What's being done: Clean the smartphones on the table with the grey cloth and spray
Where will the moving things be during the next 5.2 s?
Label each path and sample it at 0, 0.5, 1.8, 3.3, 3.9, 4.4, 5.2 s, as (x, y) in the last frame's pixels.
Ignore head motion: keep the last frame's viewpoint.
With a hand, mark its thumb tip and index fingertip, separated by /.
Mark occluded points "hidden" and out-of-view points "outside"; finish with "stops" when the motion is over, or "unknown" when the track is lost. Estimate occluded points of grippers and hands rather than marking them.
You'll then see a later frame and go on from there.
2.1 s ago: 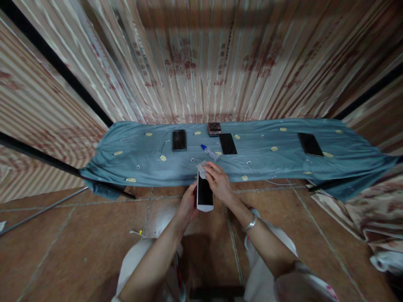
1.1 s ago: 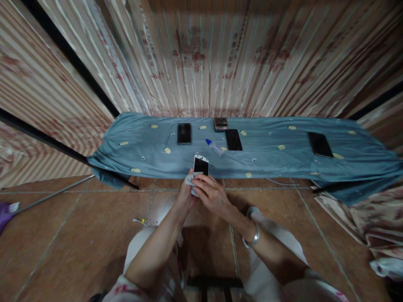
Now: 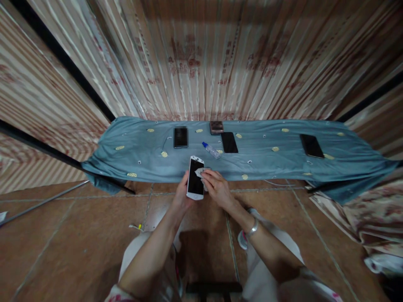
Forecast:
white smartphone: (196, 178) hidden (204, 179) (191, 172) (195, 174) (204, 182) (206, 188)
grey cloth: (201, 174) (189, 185) (212, 179) (210, 181) (188, 191) (200, 176) (205, 171)
right hand: (203, 180)/(196, 173) (197, 196)/(185, 188) (213, 168)/(210, 174) (212, 179)/(205, 179) (197, 200)/(185, 191) (205, 185)/(196, 174) (211, 177)/(203, 168)

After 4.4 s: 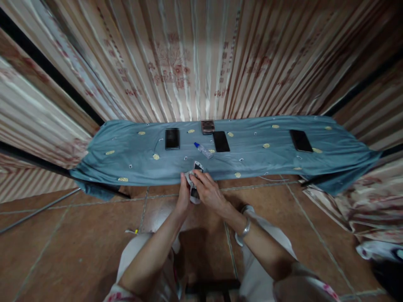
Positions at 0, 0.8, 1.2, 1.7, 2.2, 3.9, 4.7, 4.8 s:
white smartphone: (196, 184) (198, 190) (203, 189) (201, 184) (194, 176) (180, 170) (198, 184) (200, 187)
grey cloth: (191, 178) (196, 172) (204, 167) (210, 169) (203, 182) hidden (195, 173) (199, 171)
left hand: (184, 171)/(195, 175) (198, 176)/(203, 176) (205, 179)/(207, 178) (200, 175)/(204, 176) (189, 168)/(193, 175) (180, 164)/(179, 163) (192, 173)/(198, 173) (196, 173)/(202, 173)
right hand: (196, 186)/(187, 176) (202, 178)/(194, 170) (210, 169)/(201, 162) (212, 168)/(205, 168) (201, 174)/(202, 180) unknown

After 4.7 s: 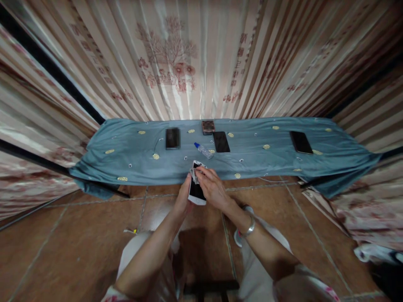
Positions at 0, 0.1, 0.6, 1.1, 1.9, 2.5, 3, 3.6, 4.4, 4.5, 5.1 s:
white smartphone: (197, 185) (200, 188) (189, 175) (187, 173) (221, 153) (220, 148) (221, 146) (220, 144) stops
grey cloth: (195, 174) (199, 171) (203, 179) (200, 196) (229, 171) (229, 165) (229, 162) (230, 160) (211, 172) (202, 175) (190, 179)
left hand: (192, 173)/(198, 173) (196, 173)/(201, 173) (181, 169)/(194, 167) (178, 169)/(191, 163) (178, 168)/(186, 165) (180, 169)/(187, 165) (186, 171)/(193, 169) (186, 171)/(193, 169) (190, 171)/(194, 171) (190, 169)/(196, 171) (190, 176)/(192, 175)
right hand: (200, 179)/(190, 170) (204, 175)/(195, 166) (202, 176)/(200, 180) (195, 183)/(192, 187) (223, 161)/(222, 162) (223, 156)/(224, 159) (223, 154)/(224, 157) (226, 149)/(224, 149) (212, 162)/(209, 160) (203, 166)/(198, 163) (198, 159)/(194, 157)

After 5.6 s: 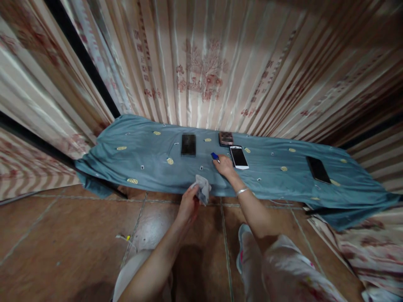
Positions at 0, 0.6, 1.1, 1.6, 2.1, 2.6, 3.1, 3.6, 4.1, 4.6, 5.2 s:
grey cloth: (201, 189) (198, 188) (202, 191) (202, 192) (202, 189) (202, 189) (206, 192) (219, 188) (223, 190) (221, 196) (219, 194)
clear spray bottle with blue cap: (219, 160) (218, 200) (216, 196) (214, 195) (221, 177) (217, 164) (223, 167) stops
left hand: (200, 184)/(201, 183) (192, 181)/(199, 182) (196, 184)/(204, 182) (198, 184)/(204, 182) (195, 183)/(202, 180) (193, 182)/(200, 180) (198, 183)/(205, 181) (196, 177)/(188, 170) (196, 158)/(180, 143) (195, 153)/(182, 140) (193, 154)/(178, 140)
right hand: (212, 161)/(212, 160) (210, 190)/(205, 175) (209, 196)/(203, 182) (209, 195)/(203, 181) (220, 181)/(219, 164) (212, 166)/(213, 157) (210, 180)/(204, 181) (223, 175)/(218, 175) (229, 176)/(219, 177) (225, 180)/(214, 182) (223, 179)/(213, 181)

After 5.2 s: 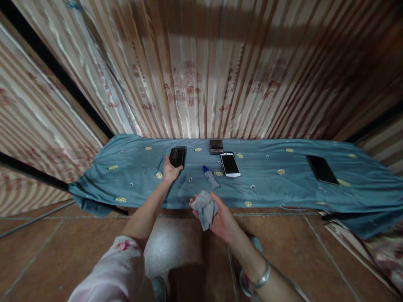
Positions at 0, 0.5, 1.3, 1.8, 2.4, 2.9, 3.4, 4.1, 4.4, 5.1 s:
grey cloth: (205, 209) (207, 202) (223, 199) (220, 203) (220, 186) (187, 203) (180, 211) (202, 189) (205, 188) (187, 203)
black smartphone with cracked screen: (176, 157) (182, 173) (205, 203) (200, 207) (200, 208) (195, 201) (193, 199) (201, 217) (198, 210) (194, 204)
left hand: (183, 166)/(168, 153) (184, 183)/(171, 170) (210, 229)/(192, 192) (187, 204)/(202, 208) (190, 206)/(208, 209) (186, 204)/(195, 201) (184, 208)/(195, 203) (197, 211)/(207, 211) (192, 208)/(203, 209) (186, 204)/(193, 203)
right hand: (209, 192)/(198, 194) (213, 186)/(204, 189) (218, 186)/(221, 185) (214, 190)/(215, 189) (214, 190)/(209, 180) (194, 212)/(186, 194) (193, 220)/(178, 204) (208, 198)/(201, 181) (210, 197)/(205, 181) (193, 214)/(187, 195)

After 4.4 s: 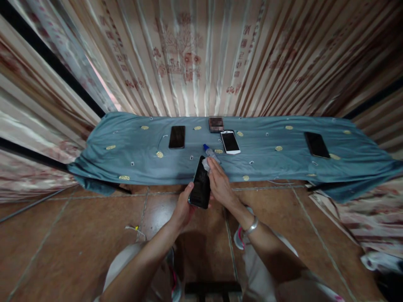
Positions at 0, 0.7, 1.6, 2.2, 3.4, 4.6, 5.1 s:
grey cloth: (207, 164) (190, 177) (181, 189) (187, 184) (198, 171) (201, 175) (192, 184)
black smartphone with cracked screen: (201, 183) (196, 178) (188, 173) (182, 170) (200, 186) (195, 175) (186, 170)
left hand: (195, 182)/(205, 183) (189, 179)/(195, 177) unknown
right hand: (211, 171)/(206, 157) (197, 186)/(190, 170) (192, 196)/(180, 183) (194, 193)/(184, 180) (205, 178)/(195, 165) (203, 179)/(199, 167) (198, 192)/(191, 181)

